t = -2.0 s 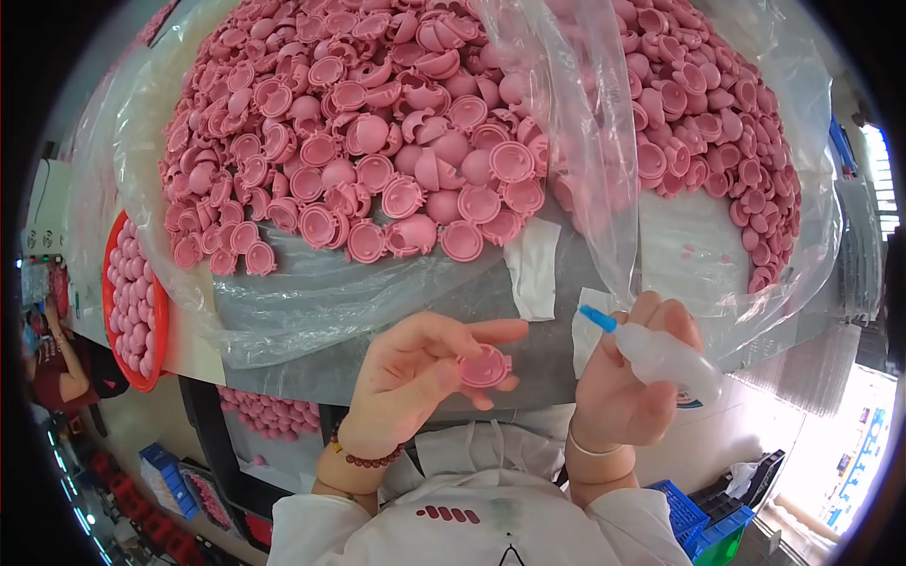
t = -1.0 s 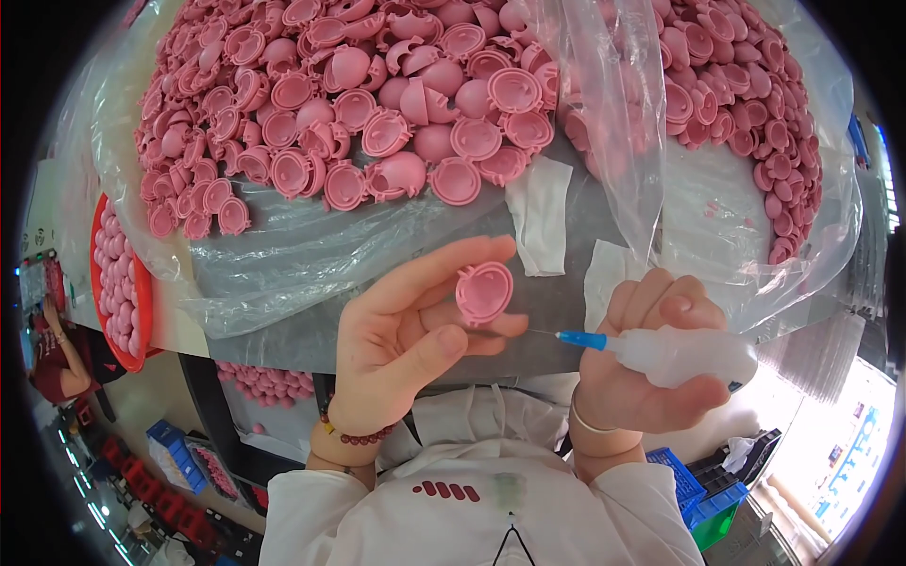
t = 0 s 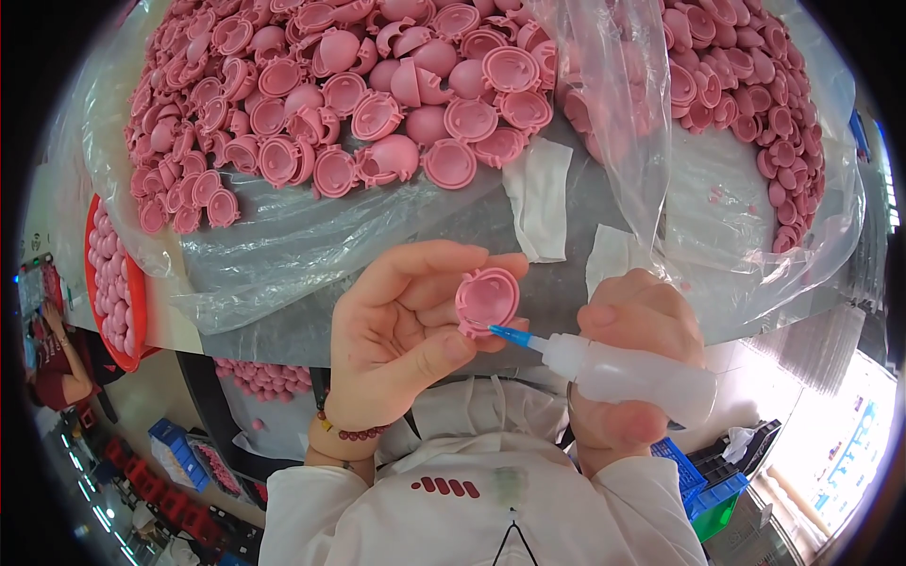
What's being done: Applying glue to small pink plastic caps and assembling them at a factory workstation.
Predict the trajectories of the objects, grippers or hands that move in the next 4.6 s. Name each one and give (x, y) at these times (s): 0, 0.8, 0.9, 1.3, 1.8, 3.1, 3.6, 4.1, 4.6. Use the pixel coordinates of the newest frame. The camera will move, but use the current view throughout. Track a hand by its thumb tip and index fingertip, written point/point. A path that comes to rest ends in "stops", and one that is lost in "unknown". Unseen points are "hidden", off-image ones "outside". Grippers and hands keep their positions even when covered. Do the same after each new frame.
glue bottle with blue nozzle: (627, 376) (627, 370) (631, 371) (646, 367) (646, 366) (634, 378) (802, 320) (813, 299) (813, 299)
pink plastic cap with rim: (487, 300) (490, 304) (490, 304) (493, 303) (491, 304) (474, 295) (474, 299) (474, 298) (475, 335)
right hand: (595, 447)/(579, 321) (585, 444)/(580, 322) (592, 444)/(582, 320) (654, 487)/(608, 299) (653, 477)/(610, 294) (628, 439)/(602, 326) (813, 329)/(823, 308) (818, 303)/(832, 312) (777, 202)/(787, 193)

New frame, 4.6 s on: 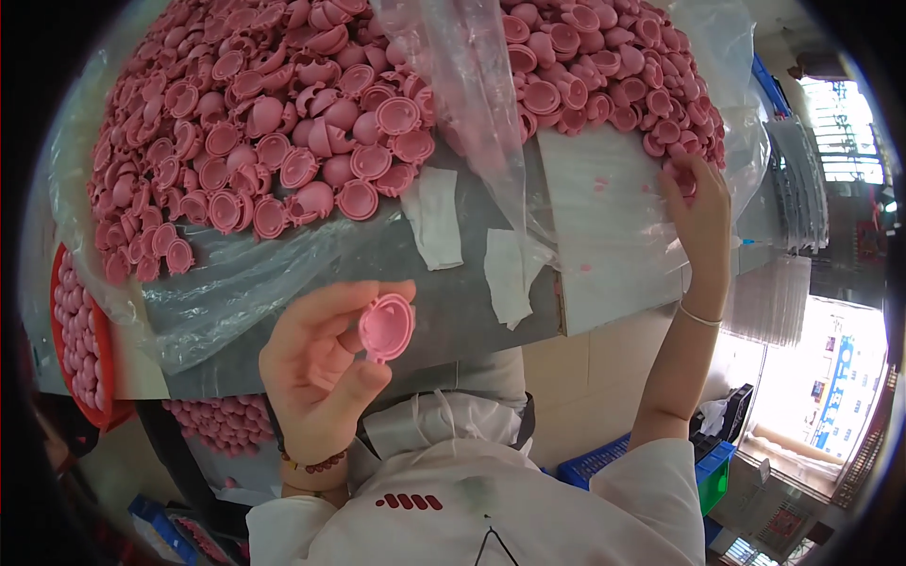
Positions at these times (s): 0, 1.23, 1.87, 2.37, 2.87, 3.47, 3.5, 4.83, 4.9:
pink plastic cap with rim: (386, 327) (390, 320) (408, 328) (408, 325) (400, 337) (401, 338) (400, 338) (150, 350) (93, 334)
pink plastic dome cap: (684, 180) (446, 305) (427, 327) (427, 324) (412, 339) (410, 341) (410, 342) (154, 350) (95, 334)
left hand: (390, 378)/(366, 291) (382, 354)/(376, 268) (411, 369)/(398, 292) (413, 365)/(401, 294) (397, 378)/(391, 302) (401, 371)/(401, 308) (401, 372)/(401, 309) (160, 358)/(123, 328) (107, 336)/(83, 324)
right hand: (671, 177)/(681, 165) (462, 322)/(457, 291) (444, 334)/(433, 297) (436, 348)/(438, 303) (400, 342)/(400, 329) (415, 322)/(397, 321) (415, 322)/(397, 321) (728, 313)/(749, 278) (749, 277)/(765, 275)

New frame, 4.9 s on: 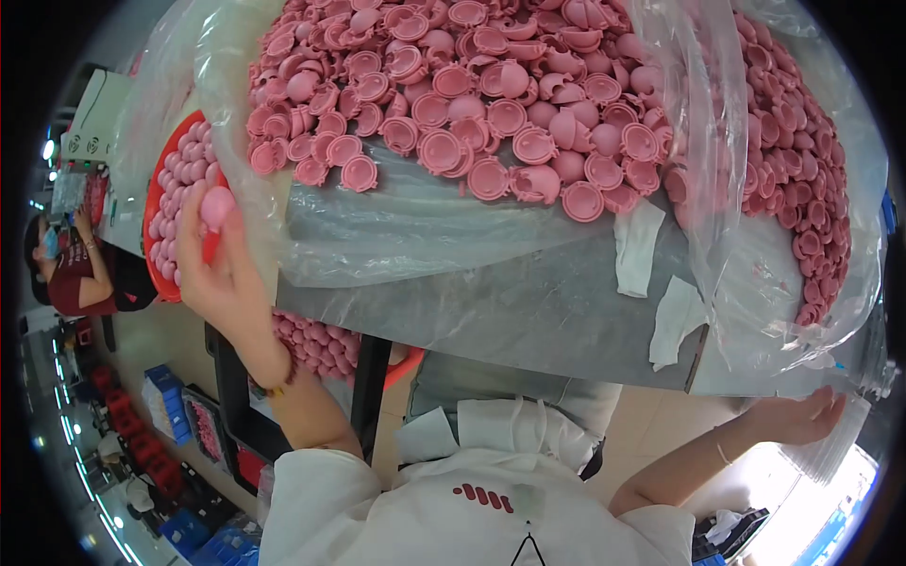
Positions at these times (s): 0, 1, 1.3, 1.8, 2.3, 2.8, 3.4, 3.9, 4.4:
glue bottle with blue nozzle: (872, 376) (739, 393) (704, 358) (739, 362) (718, 341) (711, 336) (709, 337) (716, 342) (708, 338)
pink plastic cap with rim: (360, 174) (537, 324) (588, 343) (593, 314) stops
left hand: (235, 216)/(207, 193) (515, 333)/(510, 308) (579, 365)/(583, 321) (580, 346)/(584, 267) (572, 358)/(586, 283) (574, 361)/(587, 283) (572, 362)/(585, 284) (574, 362)/(586, 285) (577, 370)/(572, 285)
right hand: (831, 394)/(841, 397) (743, 430)/(715, 366) (670, 397)/(615, 343) (735, 403)/(726, 322) (724, 398)/(688, 346) (705, 392)/(679, 343) (707, 389)/(683, 339) (726, 405)/(692, 339) (710, 386)/(689, 335)

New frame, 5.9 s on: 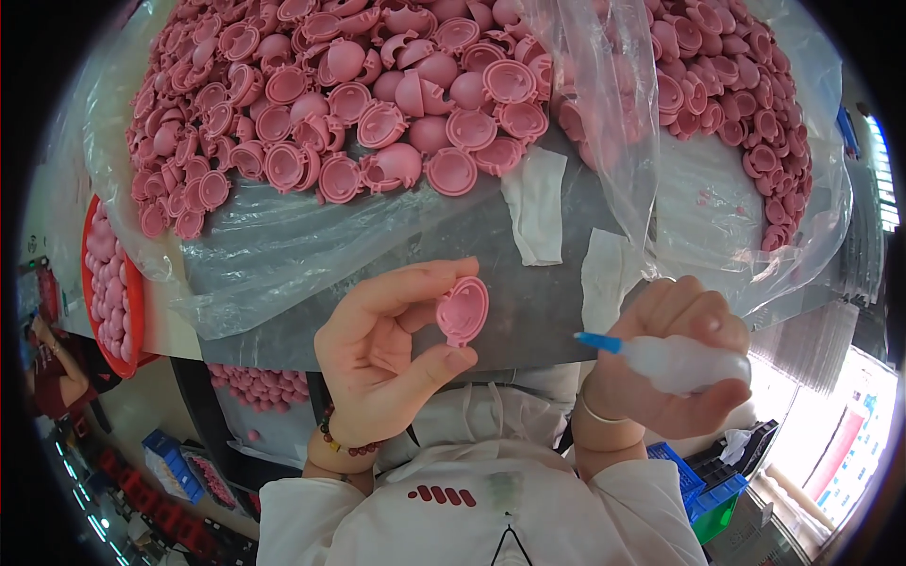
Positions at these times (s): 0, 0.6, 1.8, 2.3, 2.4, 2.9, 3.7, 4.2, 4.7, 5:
glue bottle with blue nozzle: (682, 364) (806, 303) (803, 290) stops
pink plastic cap with rim: (463, 310) (469, 312) (455, 321) (445, 313) (445, 314) (473, 336) (468, 340) (470, 350) (463, 356) (465, 404)
pink plastic dome cap: hidden hidden (776, 226) (508, 310) (509, 307) (497, 343) (483, 345) (483, 355) (475, 360) (468, 407)
left hand: (472, 361)/(438, 277) (478, 355)/(455, 282) (464, 370)/(432, 277) (452, 359)/(417, 295) (448, 365)/(411, 291) (471, 380)/(454, 294) (462, 386)/(462, 292) (466, 393)/(470, 310) (442, 385)/(474, 300) (417, 382)/(482, 312)
right hand: (734, 417)/(703, 320) (807, 301)/(817, 316) (774, 240)/(786, 219) (523, 335)/(516, 298) (524, 333)/(520, 291) (500, 369)/(524, 318) (472, 342)/(482, 337) (477, 338)/(476, 333) (463, 347)/(469, 334) (437, 427)/(450, 370)

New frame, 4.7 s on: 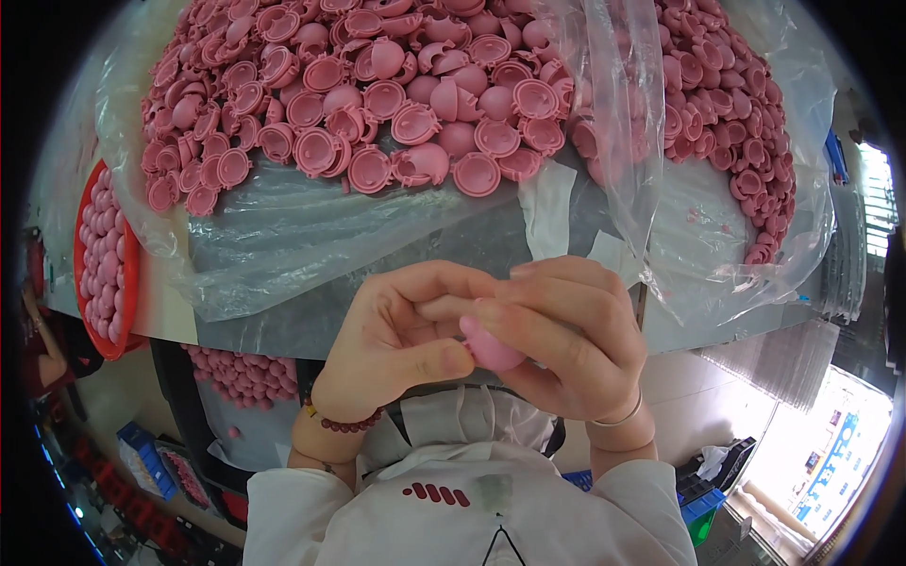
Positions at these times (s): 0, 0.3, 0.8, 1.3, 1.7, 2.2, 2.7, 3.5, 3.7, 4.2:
glue bottle with blue nozzle: (783, 300) (783, 300) (783, 300) (783, 300) (783, 300) (783, 300) (775, 302) (660, 315) (664, 312) (666, 321)
pink plastic cap with rim: (486, 341) (487, 387) (508, 380) (510, 370) (491, 381) (487, 376) (478, 369) (122, 255) hidden hidden
pink plastic dome cap: (497, 345) (490, 389) (511, 382) (516, 370) (493, 383) (490, 379) (481, 372) (125, 255) hidden hidden
left hand: (466, 367)/(495, 290) (444, 364)/(498, 304) (481, 406)/(511, 290) (478, 388)/(524, 331) (487, 433)/(512, 361) (493, 422)/(501, 367) (483, 404)/(497, 355) (132, 245)/(123, 226) (108, 246)/(99, 224) (120, 231)/(107, 204)
right hand: (482, 334)/(497, 318) (458, 410)/(480, 350) (475, 419)/(511, 344) (472, 397)/(508, 342) (511, 442)/(572, 367) (791, 322)/(792, 323) (777, 285)/(783, 283) (685, 310)/(648, 261) (685, 306)/(646, 257) (681, 304)/(640, 258)

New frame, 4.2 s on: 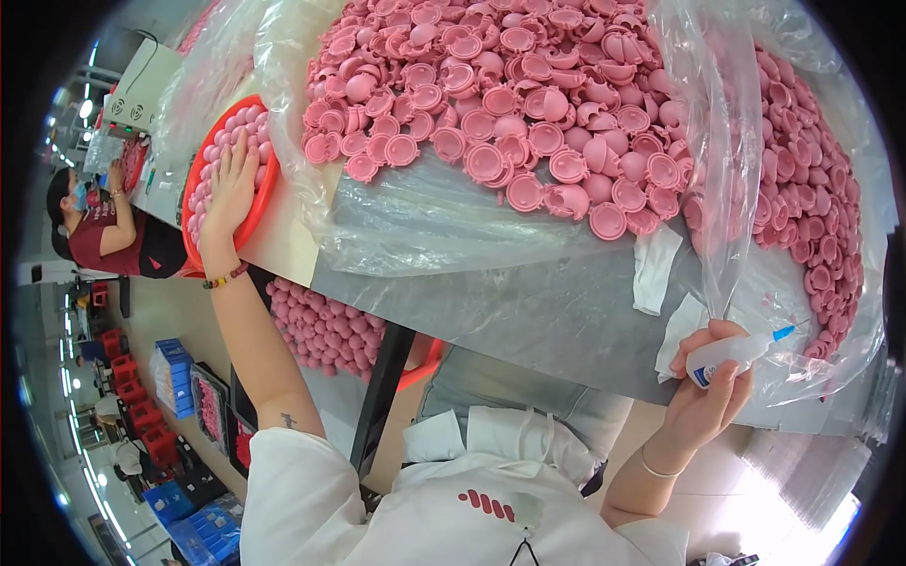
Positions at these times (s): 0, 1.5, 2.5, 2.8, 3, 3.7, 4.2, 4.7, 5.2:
glue bottle with blue nozzle: (726, 358) (666, 374) (690, 391) (708, 381) (695, 385) (706, 379) (705, 378) (700, 387) (696, 389)
pink plastic cap with rim: (361, 166) (591, 344) (597, 339) (598, 339) (597, 339) (597, 339) (594, 338) stops
left hand: (254, 165)/(247, 137) (576, 371)/(603, 318) (582, 364)/(603, 300) (582, 364)/(604, 300) (585, 362)/(602, 300) (586, 364)/(604, 301) (584, 366)/(602, 302) (585, 358)/(585, 289) unknown
right hand: (740, 364)/(717, 322) (650, 395)/(642, 348) (665, 423)/(663, 351) (708, 435)/(681, 356) (684, 420)/(671, 346) (701, 425)/(683, 346) (698, 426)/(683, 347) (701, 434)/(672, 367) (689, 440)/(668, 367)

